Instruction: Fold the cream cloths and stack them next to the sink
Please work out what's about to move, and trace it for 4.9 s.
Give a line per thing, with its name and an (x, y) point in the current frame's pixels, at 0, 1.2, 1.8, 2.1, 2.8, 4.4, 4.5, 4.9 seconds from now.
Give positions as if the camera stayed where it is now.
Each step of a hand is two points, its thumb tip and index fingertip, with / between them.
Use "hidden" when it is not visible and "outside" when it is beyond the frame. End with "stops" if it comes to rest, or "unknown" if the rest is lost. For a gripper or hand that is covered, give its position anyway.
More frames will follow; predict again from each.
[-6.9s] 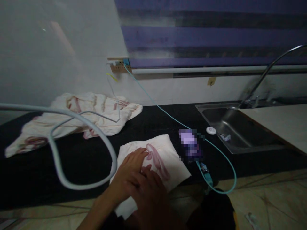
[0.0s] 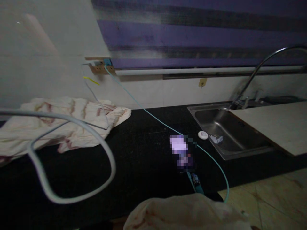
folded cream cloth with pink print: hidden (177, 110) (173, 110) (173, 110) (169, 113) stops

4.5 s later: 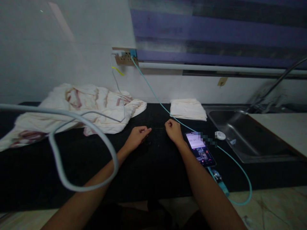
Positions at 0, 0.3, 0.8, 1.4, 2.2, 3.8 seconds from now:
long cream cloth: (67, 124) (67, 124) (67, 124) (96, 121) (124, 130) (136, 133)
left hand: (153, 129)/(146, 136) (148, 125)/(142, 132) (134, 118)/(131, 127) (119, 119)/(122, 121) (155, 138)/(155, 134) (155, 130)/(154, 132)
right hand: (167, 124)/(167, 128) (175, 120)/(174, 124) (183, 114)/(181, 119) (145, 137)/(145, 141) (157, 124)/(157, 127) (164, 118)/(165, 117)

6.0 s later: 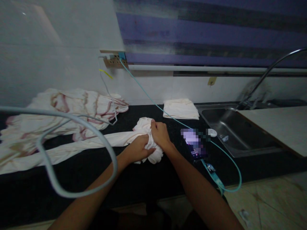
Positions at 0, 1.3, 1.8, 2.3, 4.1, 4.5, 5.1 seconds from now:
long cream cloth: (130, 139) (129, 139) (130, 138) (130, 138) (135, 138) (136, 138) (136, 135)
left hand: (155, 148)/(151, 146) (151, 148)/(146, 150) (152, 148)/(146, 150) (153, 148)/(147, 150) (132, 132)/(126, 138) (133, 132)/(129, 127) (144, 139)/(148, 129)
right hand: (151, 120)/(149, 130) (146, 125)/(148, 136) (146, 125)/(147, 136) (145, 124)/(147, 136) (145, 133)/(147, 125) (147, 133)/(152, 126) (151, 132)/(154, 125)

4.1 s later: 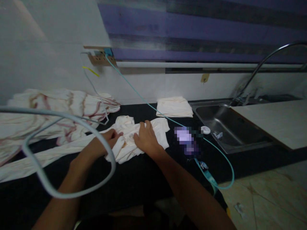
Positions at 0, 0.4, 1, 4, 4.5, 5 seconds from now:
long cream cloth: (126, 139) (127, 140) (127, 137) (116, 169) (108, 170) (124, 176)
left hand: (123, 134)/(117, 140) (124, 134)/(120, 128) (135, 140)/(140, 129) (60, 183)/(67, 160) (161, 146)/(162, 146) (170, 152)/(170, 147)
right hand: (136, 134)/(139, 125) (138, 134)/(145, 126) (143, 132)/(147, 125) (146, 161)/(152, 145) (153, 181)/(151, 171) (144, 198)/(142, 179)

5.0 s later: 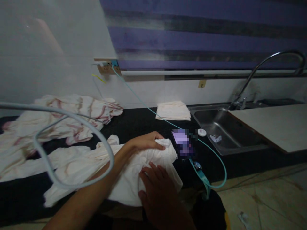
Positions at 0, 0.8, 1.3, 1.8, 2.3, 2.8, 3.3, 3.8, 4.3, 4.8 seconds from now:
long cream cloth: (122, 171) (122, 167) (126, 171) (128, 166) (125, 168) (129, 167) (130, 164) (126, 167) (128, 167) (128, 166)
left hand: (164, 150)/(165, 146) (158, 151)/(159, 142) (154, 139)/(148, 139) (158, 129)/(150, 130) (156, 140)/(152, 130) unknown
right hand: (140, 192)/(138, 175) (135, 189)/(139, 169) (127, 200)/(141, 174) (129, 195)/(143, 172) (129, 195)/(143, 172) (127, 195)/(143, 172) (130, 191)/(143, 171) (130, 193)/(143, 171) stops

